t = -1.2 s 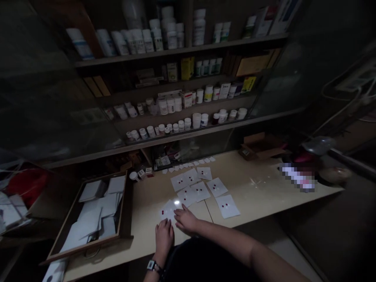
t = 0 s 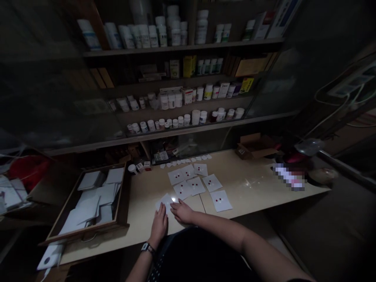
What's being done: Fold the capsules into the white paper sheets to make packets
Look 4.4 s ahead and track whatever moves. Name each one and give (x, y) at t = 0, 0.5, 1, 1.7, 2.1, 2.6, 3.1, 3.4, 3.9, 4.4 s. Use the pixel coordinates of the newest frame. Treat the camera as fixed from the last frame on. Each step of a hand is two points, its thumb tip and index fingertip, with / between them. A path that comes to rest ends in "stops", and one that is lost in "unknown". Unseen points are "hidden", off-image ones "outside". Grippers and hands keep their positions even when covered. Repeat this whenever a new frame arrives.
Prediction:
left hand: (164, 216)/(166, 205) (163, 218)/(167, 211) (162, 219)/(166, 211) (164, 219)/(166, 213) (165, 221)/(166, 211) (162, 216)/(165, 215) (163, 212)/(165, 215) (162, 214)/(165, 215) (163, 214)/(167, 213) (163, 208)/(165, 211)
right hand: (175, 217)/(171, 211) (174, 213)/(172, 213) (167, 210)/(165, 209) (173, 209)/(172, 210) (171, 207)/(169, 208) (170, 207)/(169, 208) (169, 207)/(165, 204) (167, 211)/(163, 209) (166, 211)/(162, 210) (170, 210)/(170, 211)

